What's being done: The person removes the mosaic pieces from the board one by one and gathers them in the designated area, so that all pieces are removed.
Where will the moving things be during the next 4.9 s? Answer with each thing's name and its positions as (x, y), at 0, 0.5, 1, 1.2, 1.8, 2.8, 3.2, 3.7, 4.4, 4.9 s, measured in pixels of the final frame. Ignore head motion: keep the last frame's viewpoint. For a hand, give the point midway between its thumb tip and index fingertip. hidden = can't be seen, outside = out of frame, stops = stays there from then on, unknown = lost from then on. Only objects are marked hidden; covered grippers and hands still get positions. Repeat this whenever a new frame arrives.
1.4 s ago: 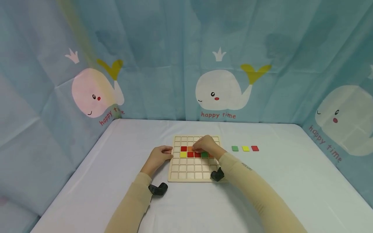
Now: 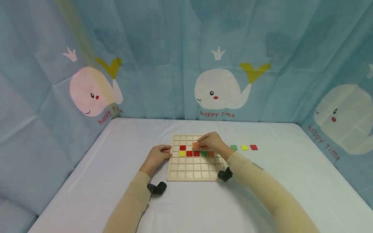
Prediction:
orange square mosaic tile: (196, 145) (207, 143) (216, 145) (220, 145) (231, 147) (246, 146) (253, 145) (260, 145) (264, 147) (263, 147)
right hand: (194, 144) (205, 142) (215, 143) (218, 143) (229, 145) (247, 145) (254, 143) (262, 143) (265, 145) (265, 145)

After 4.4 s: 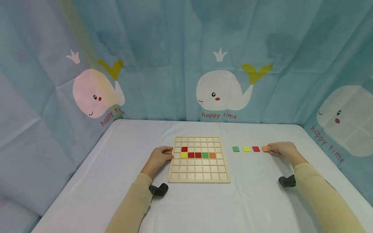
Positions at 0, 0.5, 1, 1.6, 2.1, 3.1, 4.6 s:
right hand: (268, 147) (267, 147) (259, 141) (218, 141) (201, 141) (186, 147) (182, 147)

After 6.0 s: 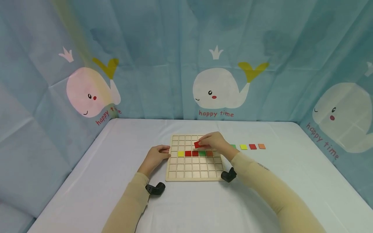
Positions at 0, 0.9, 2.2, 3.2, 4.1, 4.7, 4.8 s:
red square mosaic tile: (198, 144) (216, 143) (244, 140) (261, 140) (272, 144) stops
right hand: (195, 143) (214, 141) (243, 137) (263, 137) (276, 143) stops

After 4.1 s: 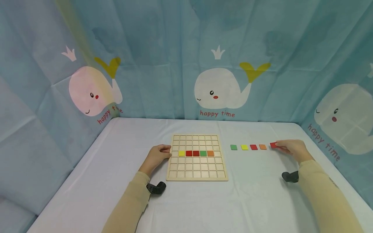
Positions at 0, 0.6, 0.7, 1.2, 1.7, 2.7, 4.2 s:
right hand: (277, 144) (278, 146) (278, 146) (268, 140) (246, 141) (216, 148) (209, 154)

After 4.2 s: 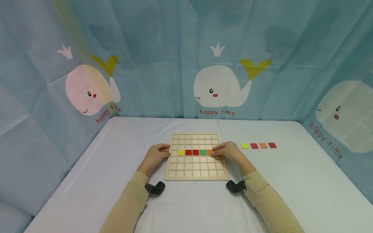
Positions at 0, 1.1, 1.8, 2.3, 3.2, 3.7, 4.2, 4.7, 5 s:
orange square mosaic tile: (210, 152) (210, 152) (210, 152) (213, 152) (234, 156) stops
right hand: (209, 154) (209, 152) (209, 151) (213, 151) (234, 155) (235, 153) stops

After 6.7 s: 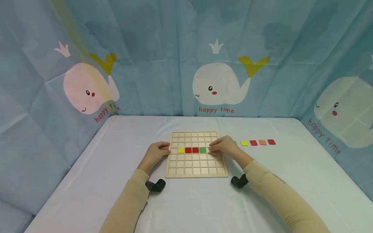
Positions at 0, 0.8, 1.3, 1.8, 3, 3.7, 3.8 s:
green square mosaic tile: (203, 150) (202, 150) (202, 150) (202, 150) (206, 150) (221, 151) (224, 152)
right hand: (206, 149) (202, 150) (201, 150) (201, 148) (204, 148) (219, 150) (222, 151)

